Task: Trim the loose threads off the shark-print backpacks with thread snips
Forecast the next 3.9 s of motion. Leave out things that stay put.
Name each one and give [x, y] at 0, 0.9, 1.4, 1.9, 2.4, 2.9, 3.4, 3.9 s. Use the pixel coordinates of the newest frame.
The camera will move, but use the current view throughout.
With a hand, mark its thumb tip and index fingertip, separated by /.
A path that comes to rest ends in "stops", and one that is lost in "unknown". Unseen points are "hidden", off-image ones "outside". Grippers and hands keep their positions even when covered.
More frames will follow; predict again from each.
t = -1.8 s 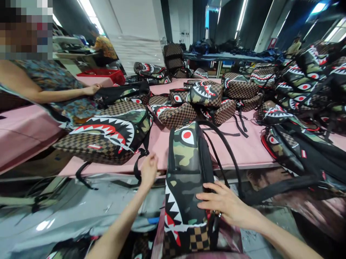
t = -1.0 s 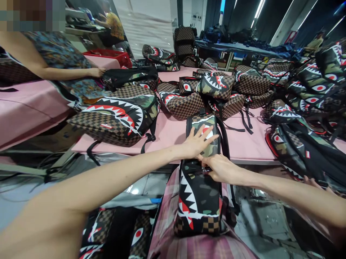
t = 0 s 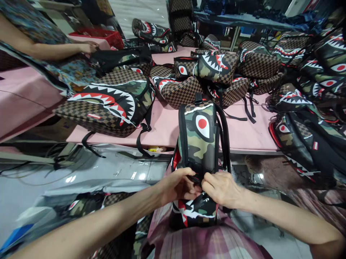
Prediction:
shark-print camo and checkered backpack: [199, 160] [217, 145] stops
small black thread snips: [198, 183] [215, 188] [218, 193] [216, 193] stops
left hand: [198, 171]/[197, 184] [213, 191]/[211, 197] [216, 196]/[213, 204] [214, 197]/[215, 202] [212, 196]/[214, 204] [214, 197]/[212, 207] [211, 196]/[214, 204] [210, 196]/[213, 205]
right hand: [205, 185]/[207, 191] [225, 197]/[217, 195] [225, 198]/[223, 189] [223, 198]/[221, 192] [222, 197]/[221, 192] [216, 198]/[214, 192] [220, 197]/[219, 192] [220, 196]/[218, 192]

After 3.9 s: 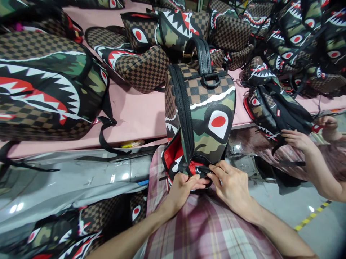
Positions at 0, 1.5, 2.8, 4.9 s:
shark-print camo and checkered backpack: [200, 124] [161, 137] [163, 131] [167, 132]
small black thread snips: [205, 170] [182, 149] [168, 149] [121, 92]
left hand: [202, 175]/[206, 182] [138, 157]/[136, 148] [158, 146]/[159, 150] [106, 86]/[107, 93]
right hand: [212, 173]/[209, 169] [175, 155]/[173, 149] [172, 148]/[170, 145] [127, 96]/[129, 97]

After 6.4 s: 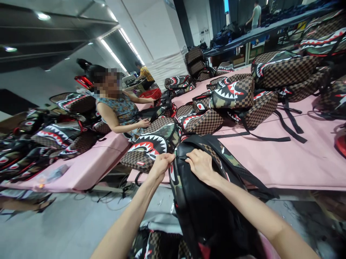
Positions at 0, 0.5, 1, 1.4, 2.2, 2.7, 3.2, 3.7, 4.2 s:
shark-print camo and checkered backpack: [212, 194] [213, 194] [212, 195] [213, 196] [214, 193] [215, 206] [220, 205] [215, 196] [225, 189]
small black thread snips: [184, 157] [184, 157] [183, 157] [185, 158] [193, 167] [235, 157] [243, 156] [238, 155] hidden
left hand: [177, 155]/[174, 161] [178, 154]/[174, 160] [178, 154]/[176, 158] [178, 153]/[175, 159] [168, 150]/[168, 165] [179, 171]/[183, 161] [181, 168]/[183, 160] [179, 166]/[181, 159] [151, 200]/[155, 180]
right hand: [187, 160]/[187, 158] [186, 160]/[186, 158] [186, 159]/[186, 159] [186, 159]/[186, 157] [190, 168]/[190, 165] [231, 158]/[233, 153] [239, 158]/[240, 155] [233, 156]/[233, 163] unknown

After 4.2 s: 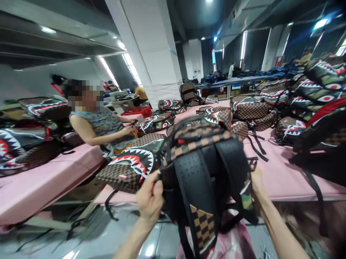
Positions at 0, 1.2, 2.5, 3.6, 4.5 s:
shark-print camo and checkered backpack: [205, 180] [205, 198] [209, 175] [201, 185] [210, 184]
small black thread snips: hidden [245, 182] [238, 131] [217, 129] [247, 193]
left hand: [154, 184]/[155, 174] [215, 198]/[217, 180] [222, 171]/[217, 148] [207, 182]/[207, 177] [224, 159]/[220, 167]

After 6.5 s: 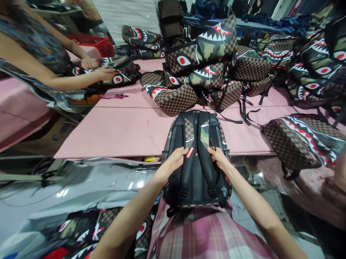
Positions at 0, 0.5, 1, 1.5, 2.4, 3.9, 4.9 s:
small black thread snips: [212, 146] [213, 145] [214, 145] [214, 146] [215, 147] [211, 156] [222, 154]
left hand: [191, 148]/[194, 149] [190, 148]/[194, 149] [188, 147]/[194, 150] [204, 157]/[203, 157] [203, 159]/[205, 161] [204, 159]/[207, 161] [203, 190]/[201, 198]
right hand: [206, 147]/[212, 152] [207, 145]/[212, 152] [208, 146]/[212, 153] [209, 146]/[213, 153] [209, 147]/[213, 154] [216, 158]/[213, 155] [221, 156]/[222, 152]

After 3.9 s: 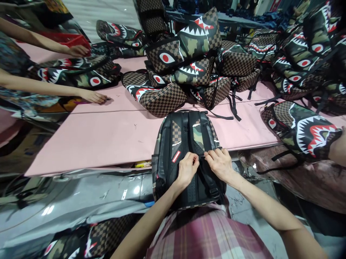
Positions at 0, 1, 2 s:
small black thread snips: [203, 156] [213, 152] [205, 154]
left hand: [196, 159]/[199, 161] [196, 191]/[194, 200] [149, 136]/[154, 145]
right hand: [207, 157]/[205, 154] [213, 154]/[213, 150] [201, 155]/[204, 149]

